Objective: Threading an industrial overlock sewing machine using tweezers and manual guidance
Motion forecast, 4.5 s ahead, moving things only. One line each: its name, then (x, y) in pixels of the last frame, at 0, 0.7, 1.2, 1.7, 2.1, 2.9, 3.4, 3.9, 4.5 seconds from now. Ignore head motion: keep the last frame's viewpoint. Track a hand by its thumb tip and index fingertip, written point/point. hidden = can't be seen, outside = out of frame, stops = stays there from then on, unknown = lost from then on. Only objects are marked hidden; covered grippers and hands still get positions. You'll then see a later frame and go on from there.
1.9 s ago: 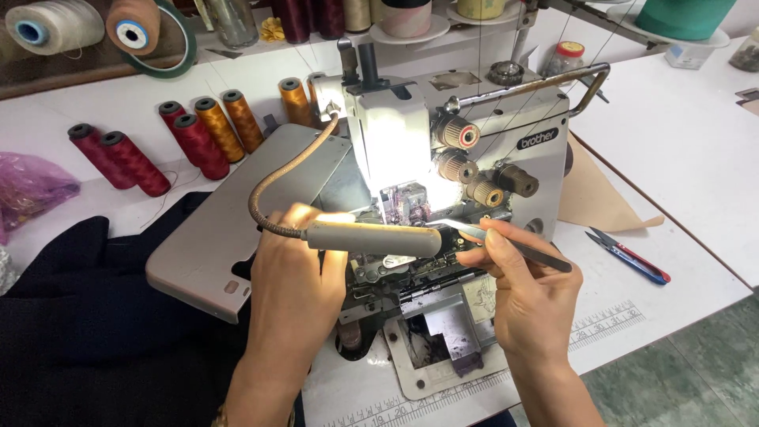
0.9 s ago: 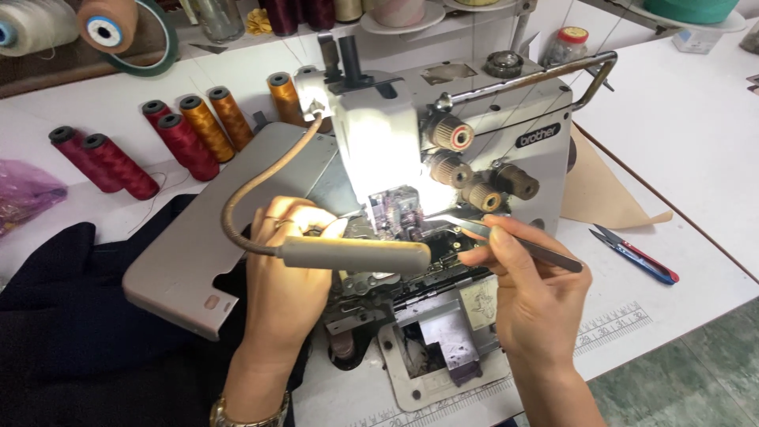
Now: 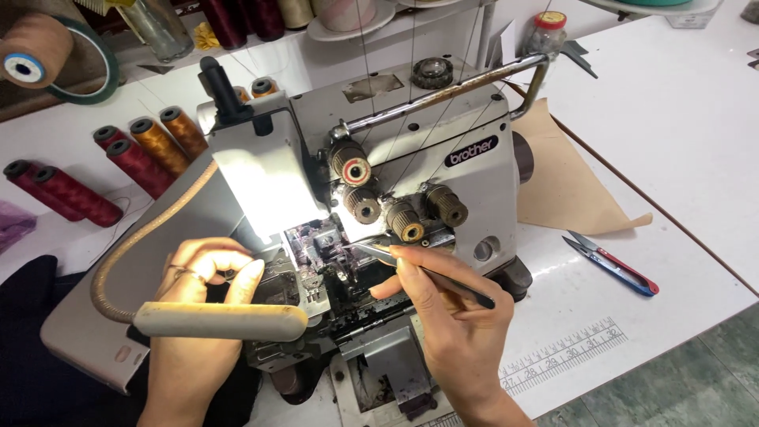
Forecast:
metal tweezers: (425, 273) (411, 272) (393, 277) (390, 270) (381, 276) (384, 263) (385, 266) (378, 271) (352, 274)
thin dark sewing thread: (266, 251) (268, 254) (257, 259) (246, 261) (238, 265) hidden hidden hidden hidden
left hand: (253, 267)/(254, 275) (258, 270)/(252, 280) (259, 277)/(238, 301) (239, 285)/(231, 296) (236, 289)/(219, 309) (239, 301)/(217, 328) (243, 300)/(222, 330) (220, 289)/(207, 314) (235, 276)/(252, 266)
right hand: (406, 265)/(394, 252) (394, 262)/(378, 248) (372, 263)/(368, 254) (375, 260)/(376, 250) (361, 267)/(361, 254) (373, 254)/(367, 251) (383, 261)/(361, 247) (362, 270)/(360, 262) (347, 264)/(338, 288)

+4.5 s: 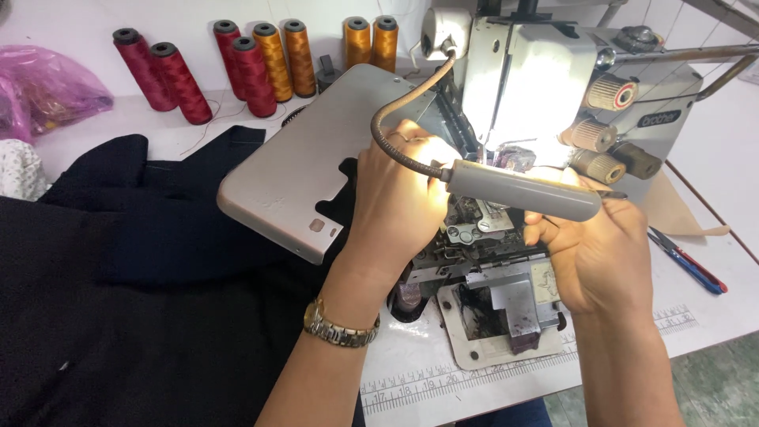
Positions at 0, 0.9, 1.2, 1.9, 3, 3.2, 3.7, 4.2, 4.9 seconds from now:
metal tweezers: (567, 187) (564, 185) (574, 188) (594, 194) (648, 214) (639, 216) (633, 215) (627, 213) (625, 214)
thin dark sewing thread: hidden hidden hidden hidden (462, 151) (471, 155) (493, 163) (475, 167) (484, 172)
left hand: (424, 174)/(446, 167) (435, 181)/(457, 168) (442, 180)/(453, 162) (405, 179)/(425, 172) (424, 158)/(442, 144) (478, 184)/(477, 138) (459, 185)/(491, 173) (435, 179)/(462, 188) (464, 187)/(467, 152)
right hand: (562, 178)/(544, 199) (579, 177)/(538, 193) (605, 180)/(553, 190) (626, 186)/(582, 185) (642, 215)/(635, 195) (616, 217)/(623, 207) (614, 215)/(611, 206) (610, 210)/(605, 206) (608, 212)/(608, 208)

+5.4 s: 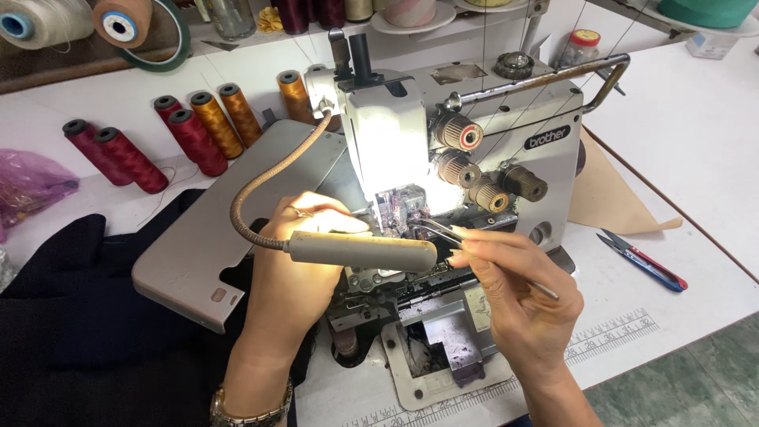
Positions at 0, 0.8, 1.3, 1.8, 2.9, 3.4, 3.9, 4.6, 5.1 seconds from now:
metal tweezers: (489, 256) (479, 256) (477, 254) (496, 251) (479, 250) (480, 234) (485, 236) (482, 233) (470, 231)
left hand: (338, 245)/(369, 248) (343, 248)/(348, 225) (335, 245)/(360, 252) (262, 239)/(273, 180) (349, 237)/(372, 238) (342, 230)/(359, 235) (338, 235)/(354, 244) (343, 239)/(366, 244) (342, 237)/(367, 244)
right hand: (474, 256)/(467, 251) (467, 256)/(457, 252) (467, 254)/(458, 251) (483, 251)/(477, 246) (466, 251)/(457, 244) (471, 230)/(463, 224) (472, 233)/(466, 227) (475, 230)/(467, 222) (468, 227)/(459, 219)

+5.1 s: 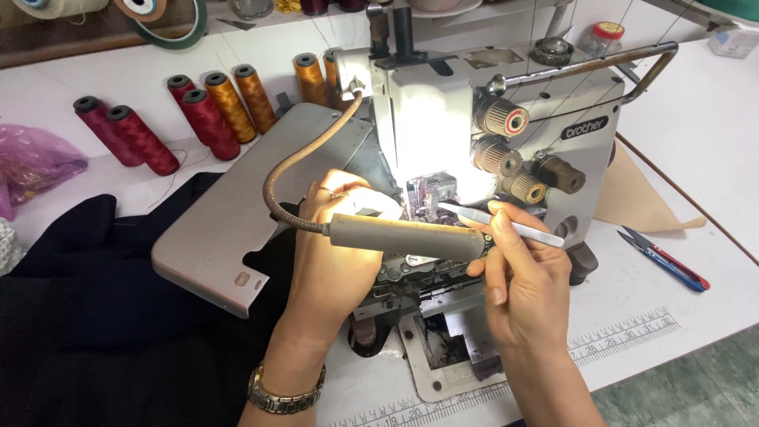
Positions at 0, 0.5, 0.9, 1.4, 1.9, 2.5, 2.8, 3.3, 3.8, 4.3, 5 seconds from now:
metal tweezers: (502, 223) (503, 221) (514, 216) (528, 242) (498, 272) (456, 289) (444, 294) (468, 300) (492, 287) (567, 306) (575, 333)
left hand: (370, 225)/(396, 233) (369, 224)/(395, 232) (372, 224)/(395, 231) (366, 223)/(381, 237) (369, 222)/(386, 223) (366, 222)/(366, 223) (365, 219)/(363, 226) (364, 221)/(362, 228) (352, 227)/(351, 235) (376, 226)/(380, 191) (363, 222)/(387, 223)
right hand: (500, 218)/(490, 210) (499, 212)/(488, 212) (506, 206)/(504, 210) (528, 235)/(522, 216) (471, 283)/(458, 268) (463, 279)/(420, 266) (451, 286)/(408, 269) (475, 269)/(439, 275) (464, 259)/(460, 264) (548, 290)/(545, 274) (565, 331)/(550, 308)

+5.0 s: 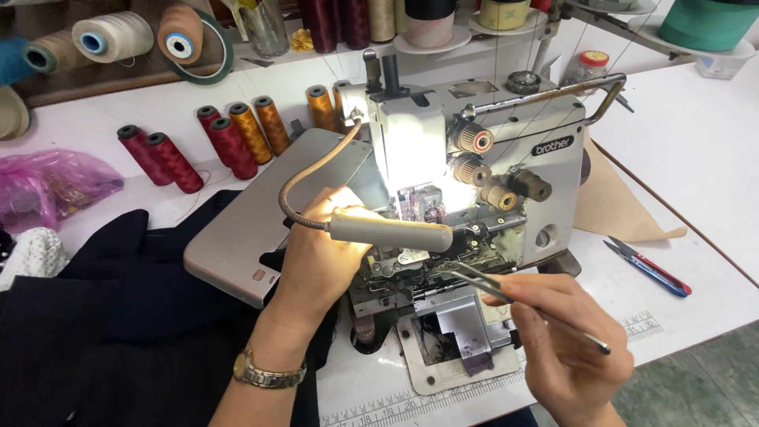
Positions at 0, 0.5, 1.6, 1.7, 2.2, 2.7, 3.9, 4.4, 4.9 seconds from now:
metal tweezers: (529, 306) (371, 332) (274, 310) (267, 308) (350, 325) hidden (606, 287) (586, 272) (581, 275)
grey swing-out cloth plate cover: (273, 213) (273, 213) (279, 230) (302, 233) (358, 230) (369, 229) stops
thin dark sewing thread: hidden hidden hidden hidden (374, 203) (373, 205) (401, 223) stops
left hand: (362, 224)/(382, 225) (377, 206)/(365, 218) (327, 198)/(329, 210) (336, 200)/(332, 208) (350, 192)/(337, 202) (355, 199)/(344, 210) (380, 214)/(380, 242) (384, 215)/(376, 233) (381, 216)/(376, 233)
right hand: (521, 305)/(510, 288) (308, 371)/(308, 349) (214, 317)/(205, 326) (233, 326)/(239, 348) (316, 315)/(324, 332) (345, 331)/(332, 325) (652, 236)/(594, 272) (617, 235)/(575, 270) (614, 235)/(572, 270)

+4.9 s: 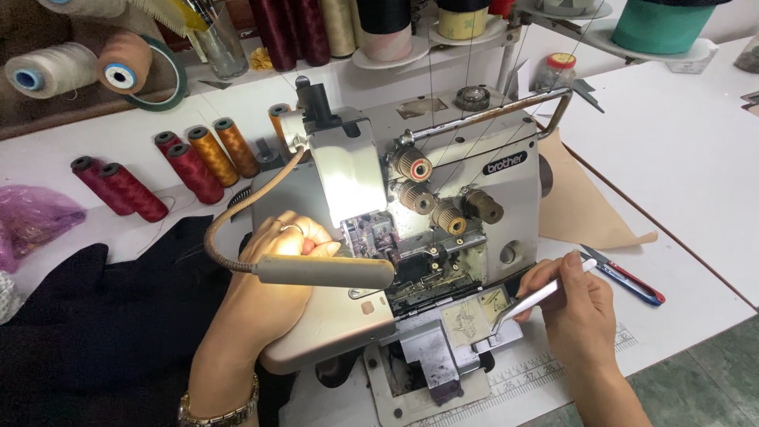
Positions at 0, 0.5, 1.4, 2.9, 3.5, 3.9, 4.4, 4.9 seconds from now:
thin dark sewing thread: (347, 250) (346, 250) (346, 251) (346, 242) (335, 241) (333, 241) (324, 241) (321, 241)
left hand: (329, 246)/(326, 264) (326, 246)/(321, 267) (322, 245)/(324, 266) (326, 240)/(321, 258) (312, 238)/(306, 243) (308, 235)/(302, 244) (302, 235)/(294, 247) (293, 234)/(287, 247)

